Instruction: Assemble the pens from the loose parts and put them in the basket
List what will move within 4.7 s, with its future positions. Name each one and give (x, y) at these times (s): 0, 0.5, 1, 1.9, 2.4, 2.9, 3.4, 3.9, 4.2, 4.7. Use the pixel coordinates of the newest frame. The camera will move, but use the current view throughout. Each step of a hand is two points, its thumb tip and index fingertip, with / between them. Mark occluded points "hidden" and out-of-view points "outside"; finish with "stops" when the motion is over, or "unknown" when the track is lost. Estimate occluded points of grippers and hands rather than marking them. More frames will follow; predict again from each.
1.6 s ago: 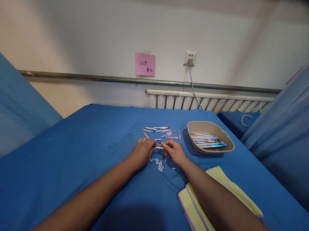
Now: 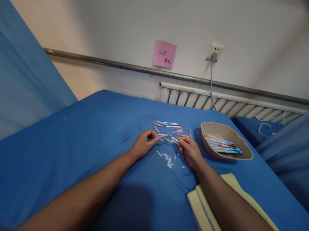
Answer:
translucent white pen barrel: (162, 136) (163, 135) (164, 136) (174, 150) (166, 134) (159, 127) (159, 127) (160, 128) (164, 133) (167, 137)
pink pen part: (190, 133) (190, 133) (190, 133) (190, 133) (190, 133) (190, 133) (190, 133) (187, 133) (182, 130) (180, 132)
left hand: (160, 138)/(159, 138) (158, 133)/(156, 135) (159, 133)/(157, 135) (172, 154)/(171, 152) (164, 140)/(164, 140) (156, 135)/(158, 133) (157, 134)/(157, 133) (158, 135)/(157, 134) (161, 138)/(161, 137) (163, 141)/(163, 140)
right hand: (180, 139)/(179, 143) (178, 140)/(178, 143) (177, 140)/(177, 144) (192, 134)/(178, 135) (191, 132)/(188, 134) (180, 140)/(179, 141) (189, 136)/(188, 130) (191, 136)/(188, 133) (188, 133)/(185, 133) (186, 134)/(182, 134)

